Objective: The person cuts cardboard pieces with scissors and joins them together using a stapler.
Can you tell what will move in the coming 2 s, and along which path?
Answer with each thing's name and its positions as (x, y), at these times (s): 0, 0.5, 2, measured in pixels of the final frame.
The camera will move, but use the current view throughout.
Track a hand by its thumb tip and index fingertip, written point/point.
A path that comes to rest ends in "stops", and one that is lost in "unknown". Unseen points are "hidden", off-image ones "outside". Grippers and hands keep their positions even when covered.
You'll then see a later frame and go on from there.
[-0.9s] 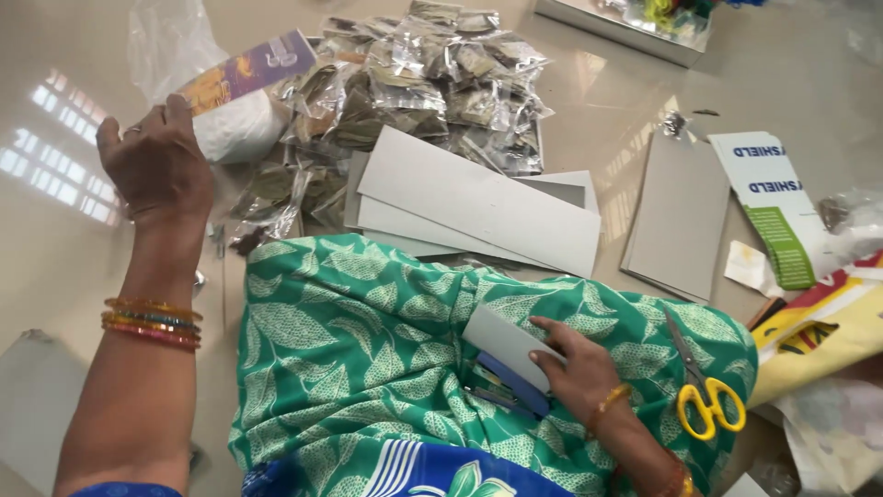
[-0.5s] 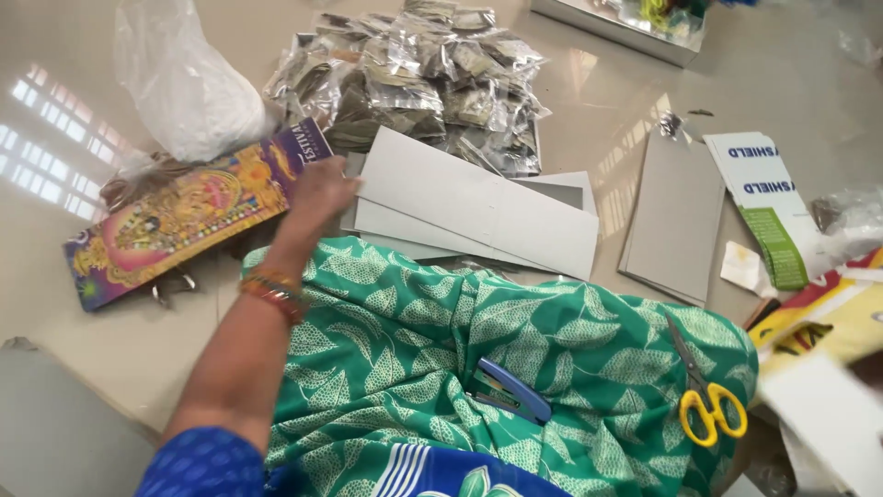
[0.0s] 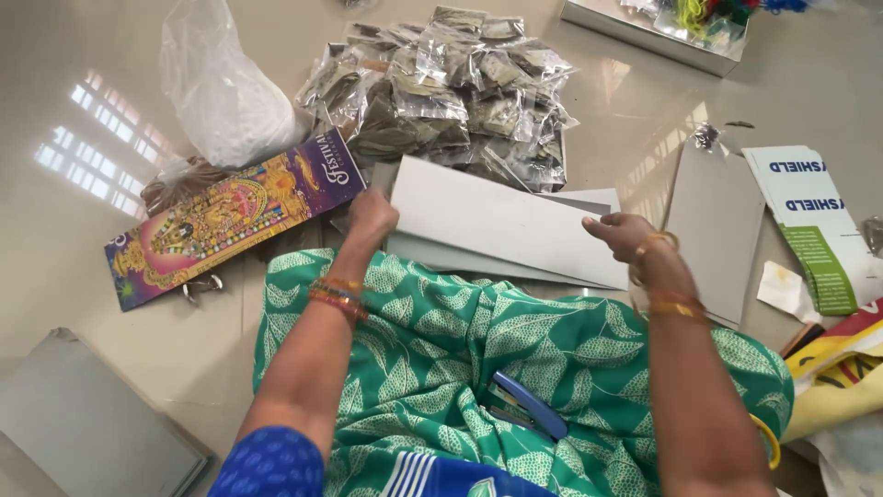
stack of long grey cardboard strips: (504, 224) (495, 241) (508, 245)
left hand: (395, 207)/(379, 198) (398, 216)/(354, 206) (344, 180)/(373, 199)
right hand: (583, 222)/(604, 226) (607, 225)/(619, 245) (682, 210)/(660, 232)

